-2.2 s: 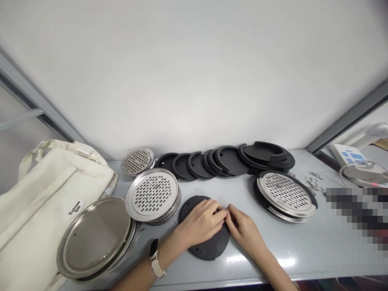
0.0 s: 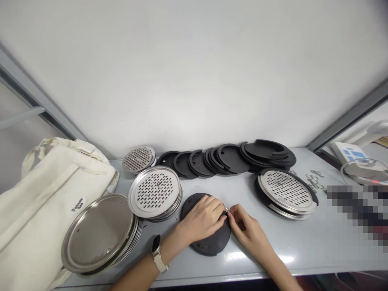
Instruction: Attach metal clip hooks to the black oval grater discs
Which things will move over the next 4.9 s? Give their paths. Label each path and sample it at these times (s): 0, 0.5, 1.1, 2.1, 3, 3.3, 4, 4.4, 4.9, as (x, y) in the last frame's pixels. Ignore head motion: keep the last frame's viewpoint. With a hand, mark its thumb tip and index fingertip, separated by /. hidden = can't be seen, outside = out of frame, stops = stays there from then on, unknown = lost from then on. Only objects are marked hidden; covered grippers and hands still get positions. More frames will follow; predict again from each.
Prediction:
left hand: (226, 216)/(226, 214) (225, 216)/(233, 206) (225, 217)/(233, 203) (225, 216)/(229, 210) (223, 215)/(219, 212) stops
right hand: (229, 216)/(230, 220) (229, 215)/(231, 220) (229, 215)/(232, 221) (230, 217)/(229, 214) (229, 214)/(222, 209) (229, 213)/(223, 210) (229, 213)/(224, 213) (229, 213)/(222, 206) (229, 213)/(223, 208)

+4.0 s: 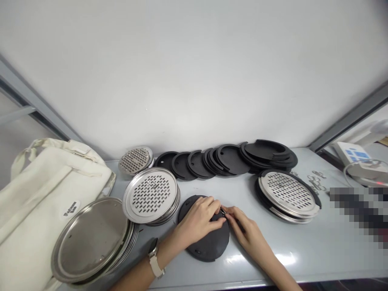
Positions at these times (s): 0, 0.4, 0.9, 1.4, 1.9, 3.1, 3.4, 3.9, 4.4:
left hand: (224, 220)/(218, 217) (224, 219)/(218, 216) (224, 220)/(217, 216) (223, 220)/(217, 216) (222, 219)/(217, 216) (221, 210)/(222, 214) (221, 212)/(224, 216) (224, 216)/(227, 219) (221, 213)/(223, 216)
right hand: (228, 217)/(223, 217) (228, 217)/(222, 210) (229, 217)/(222, 212) (229, 218)/(222, 212) (228, 218)/(222, 211) (229, 220)/(227, 217) (229, 224)/(228, 229) (228, 222)/(228, 228) (230, 222)/(233, 233)

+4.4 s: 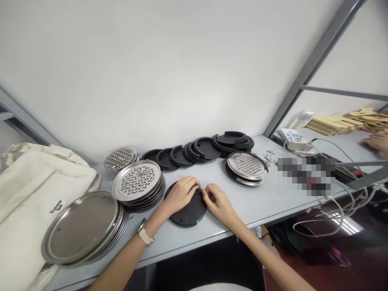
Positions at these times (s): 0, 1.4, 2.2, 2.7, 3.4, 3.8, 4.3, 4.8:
small metal clip hook: (201, 189) (203, 193) (196, 181) (195, 177) (190, 175) (192, 179) stops
left hand: (198, 186)/(200, 188) (199, 188)/(201, 192) (191, 181)/(194, 182) (193, 179)/(196, 177) (188, 173)/(191, 174) (189, 179)/(193, 180) (188, 179)/(192, 181) (190, 176)/(191, 179)
right hand: (205, 192)/(208, 199) (194, 206)/(203, 187) (186, 211)/(206, 179) (196, 212)/(193, 175) (194, 181)/(195, 183) (194, 180)/(202, 186) stops

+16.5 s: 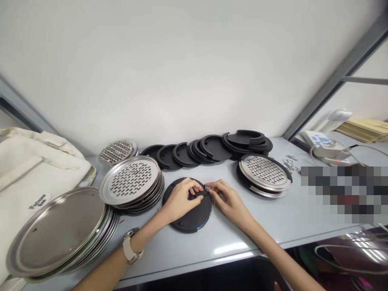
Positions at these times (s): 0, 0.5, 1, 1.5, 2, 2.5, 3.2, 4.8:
small metal clip hook: (207, 188) (206, 190) (206, 190) (206, 189) (208, 190) (206, 188) (205, 189) (216, 191)
right hand: (211, 190)/(205, 187) (209, 190)/(206, 189) (209, 189)/(209, 193) (209, 189)/(207, 191) (211, 191)/(207, 191) (208, 190)/(205, 189) (209, 190)/(205, 190) (219, 191)/(214, 190)

